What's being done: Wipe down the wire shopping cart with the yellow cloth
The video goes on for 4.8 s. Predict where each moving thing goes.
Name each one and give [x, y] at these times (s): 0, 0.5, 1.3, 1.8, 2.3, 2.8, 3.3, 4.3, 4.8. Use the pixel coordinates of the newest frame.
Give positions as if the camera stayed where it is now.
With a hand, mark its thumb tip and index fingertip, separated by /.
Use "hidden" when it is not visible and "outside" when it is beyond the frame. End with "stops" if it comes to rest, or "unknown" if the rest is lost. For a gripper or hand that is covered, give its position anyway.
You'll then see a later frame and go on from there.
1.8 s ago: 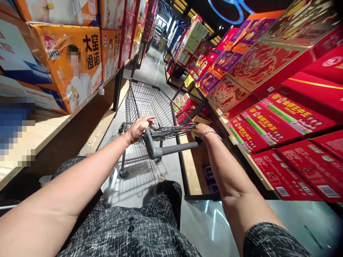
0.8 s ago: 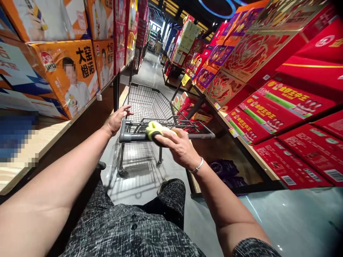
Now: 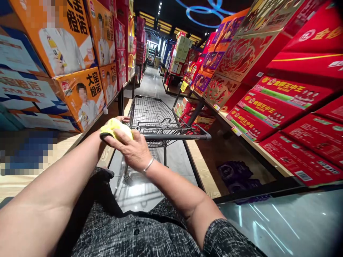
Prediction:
wire shopping cart: [152, 127] [153, 128] [151, 128] [153, 123] [154, 122] [156, 125] [160, 128] [162, 132] [159, 136]
yellow cloth with dark edging: [114, 131] [199, 130] [170, 131] [170, 129] [169, 126] [167, 129] [158, 129] [158, 128] [148, 125]
left hand: [128, 118]/[129, 120] [146, 120]/[144, 113] [141, 123]/[142, 110] [166, 134]/[166, 123] [179, 143]/[170, 140] [162, 143]/[158, 140] [138, 135]/[145, 129] [135, 123]/[135, 113] [132, 114]/[126, 102]
right hand: [124, 145]/[107, 138] [201, 136]/[195, 129] [168, 135]/[163, 136] [175, 139]/[171, 124] [175, 129]/[167, 124] [169, 130]/[162, 128] [164, 132]/[157, 125] [160, 131]/[156, 124] [153, 128]/[149, 118]

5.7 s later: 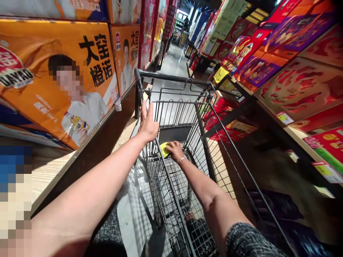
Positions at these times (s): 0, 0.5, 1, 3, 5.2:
yellow cloth with dark edging: [166, 149] [176, 122] [194, 110] [167, 165] [169, 186]
left hand: [155, 122]/[152, 99] [156, 123]/[154, 102] [155, 125]/[156, 104] [155, 125]/[162, 113] [173, 132]/[170, 132]
right hand: [169, 148]/[164, 149] [181, 123]/[177, 119] [201, 115]/[196, 109] [173, 172]/[170, 164] [174, 197]/[168, 185]

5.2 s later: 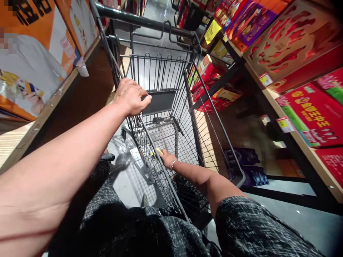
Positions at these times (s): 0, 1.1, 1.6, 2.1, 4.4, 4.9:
wire shopping cart: [169, 132] [164, 126] [166, 123] [161, 121] [166, 120] [168, 121]
yellow cloth with dark edging: [157, 153] [167, 152] [162, 130] [178, 152] [199, 168] [202, 170]
left hand: [152, 97]/[150, 99] [152, 85]/[148, 92] [152, 86]/[152, 90] [160, 122]/[159, 123] [163, 109]/[162, 114] [160, 114]/[158, 115]
right hand: [162, 160]/[157, 152] [162, 158]/[164, 154] [160, 138]/[152, 126] [177, 160]/[177, 150] [199, 161]/[200, 163] [206, 174]/[199, 169]

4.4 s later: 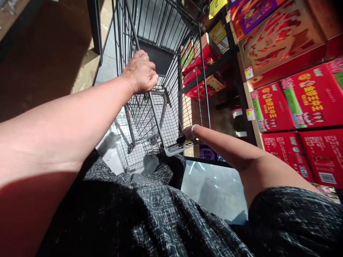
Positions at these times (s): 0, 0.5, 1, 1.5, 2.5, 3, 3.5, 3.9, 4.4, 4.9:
wire shopping cart: [161, 89] [162, 92] [163, 94] [170, 100] [187, 95] [177, 97] [198, 114] [193, 119] [199, 119] [200, 113]
yellow cloth with dark edging: [183, 141] [185, 142] [182, 142] [167, 156] [204, 108] [198, 102] [100, 95] [105, 93] [142, 117] [129, 103]
left hand: [160, 76]/[157, 83] [155, 80]/[152, 83] [153, 87]/[147, 94] [155, 89]/[147, 99] [185, 110]/[195, 89] [137, 87]/[130, 81] unknown
right hand: [184, 135]/[184, 137] [189, 144]/[183, 141] [189, 148]/[184, 140] [172, 164]/[179, 157] [206, 120]/[209, 106] [201, 112]/[202, 98] [136, 112]/[90, 92] [106, 109]/[80, 101] [148, 119]/[136, 117] [131, 115]/[118, 113]

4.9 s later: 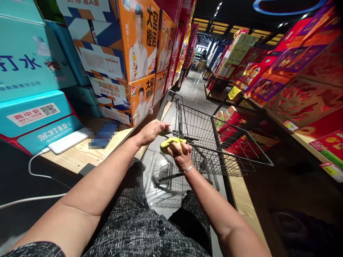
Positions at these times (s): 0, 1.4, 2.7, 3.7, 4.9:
yellow cloth with dark edging: [171, 145] [193, 137] [184, 134] [172, 131] [181, 165]
left hand: [166, 126]/[172, 127] [168, 143]/[180, 129] [126, 131]/[117, 125] [173, 126]/[171, 119] [173, 126]/[170, 127]
right hand: [172, 152]/[165, 149] [199, 149]/[195, 135] [191, 143]/[187, 132] [172, 139]/[167, 132] [181, 161]/[177, 160]

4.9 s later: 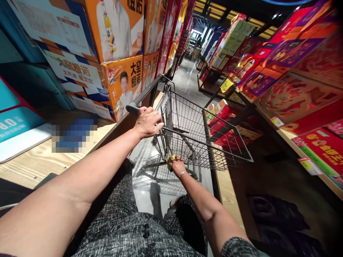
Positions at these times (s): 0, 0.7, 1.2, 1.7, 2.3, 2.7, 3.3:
wire shopping cart: [190, 136] [189, 130] stops
yellow cloth with dark edging: [172, 162] [228, 147] [173, 138] [184, 149] [188, 164] [213, 143] [224, 150]
left hand: [163, 123]/[160, 123] [161, 118]/[158, 118] [178, 126]/[174, 127] [175, 122]/[172, 123] [173, 125]/[170, 124] [177, 132]/[178, 124] [188, 141]/[189, 134]
right hand: [171, 158]/[167, 157] [231, 154]/[227, 144] [175, 144]/[170, 139] [188, 152]/[183, 148] [186, 167]/[183, 165] [214, 150]/[209, 141] [229, 161]/[223, 148]

